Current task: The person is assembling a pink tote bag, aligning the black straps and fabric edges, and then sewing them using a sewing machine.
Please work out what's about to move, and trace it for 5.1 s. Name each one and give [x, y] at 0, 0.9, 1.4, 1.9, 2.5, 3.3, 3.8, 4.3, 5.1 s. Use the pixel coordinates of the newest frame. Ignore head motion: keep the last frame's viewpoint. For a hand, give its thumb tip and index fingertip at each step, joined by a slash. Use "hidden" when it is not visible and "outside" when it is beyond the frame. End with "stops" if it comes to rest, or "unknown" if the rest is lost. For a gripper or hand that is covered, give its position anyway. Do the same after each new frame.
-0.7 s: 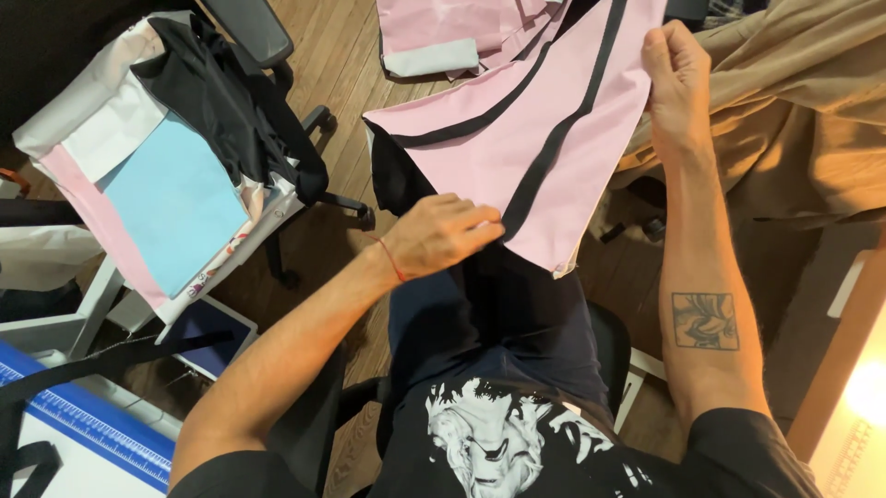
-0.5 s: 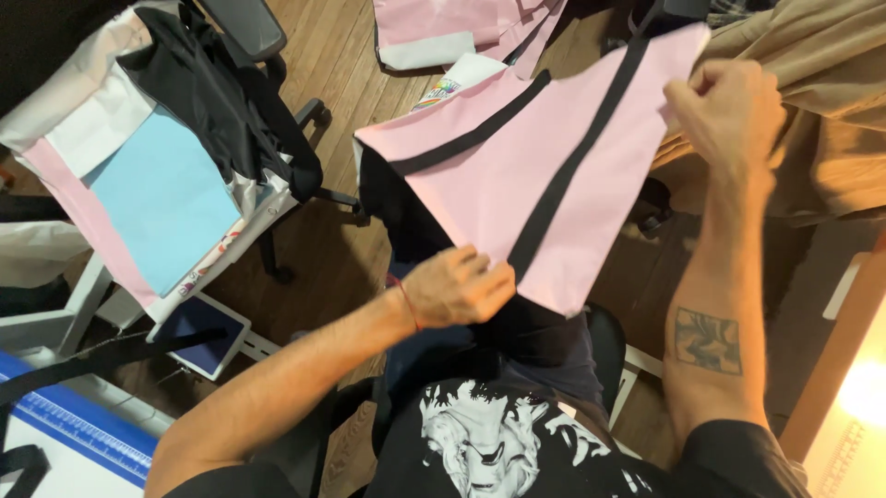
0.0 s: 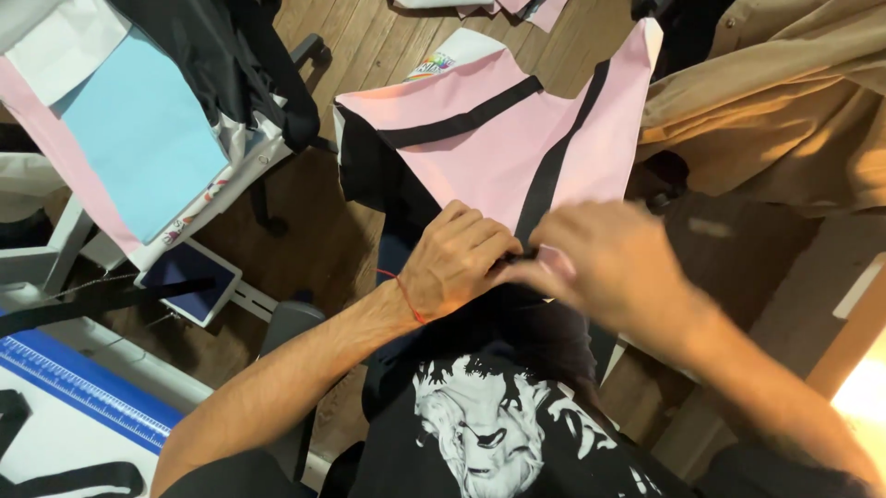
pink and black tote bag with black straps: [505, 159] [480, 158] [500, 129] [570, 189] [531, 251] [578, 248] [575, 252] [606, 256] [689, 254]
left hand: [513, 268]/[509, 251] [510, 227]/[509, 215] [532, 25]/[497, 43] [454, 131]/[449, 133] [432, 246]/[428, 237] [455, 251]/[446, 254] [462, 260]/[453, 261] [488, 254]/[478, 258] [693, 311]/[683, 286]
right hand: [525, 271]/[547, 238] [528, 304]/[531, 284] [546, 221]/[548, 204] [704, 172]/[702, 165] [640, 218]/[664, 206] [691, 258]/[714, 249] [686, 261]/[713, 261] [717, 267]/[753, 272] [694, 313]/[716, 298]

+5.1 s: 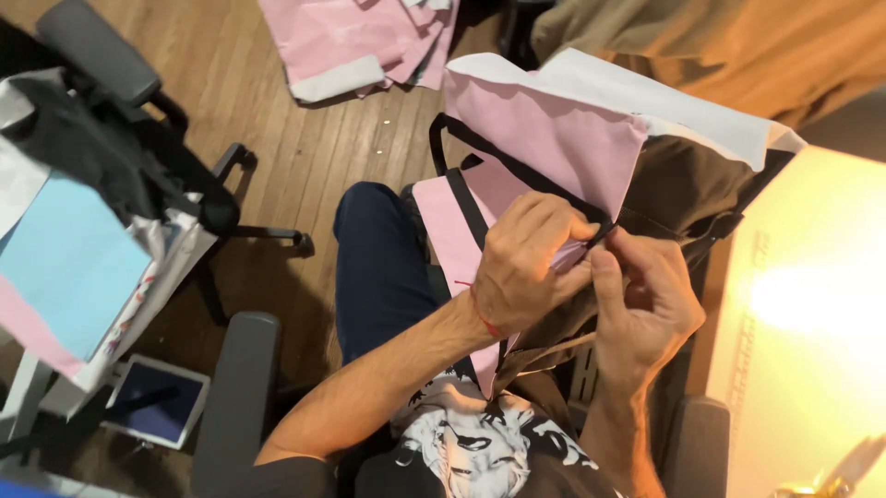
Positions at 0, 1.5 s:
pink and black tote bag with black straps: [581, 201] [724, 257]
left hand: [596, 251]/[579, 231] [546, 19]/outside
right hand: [602, 253]/[617, 234] outside

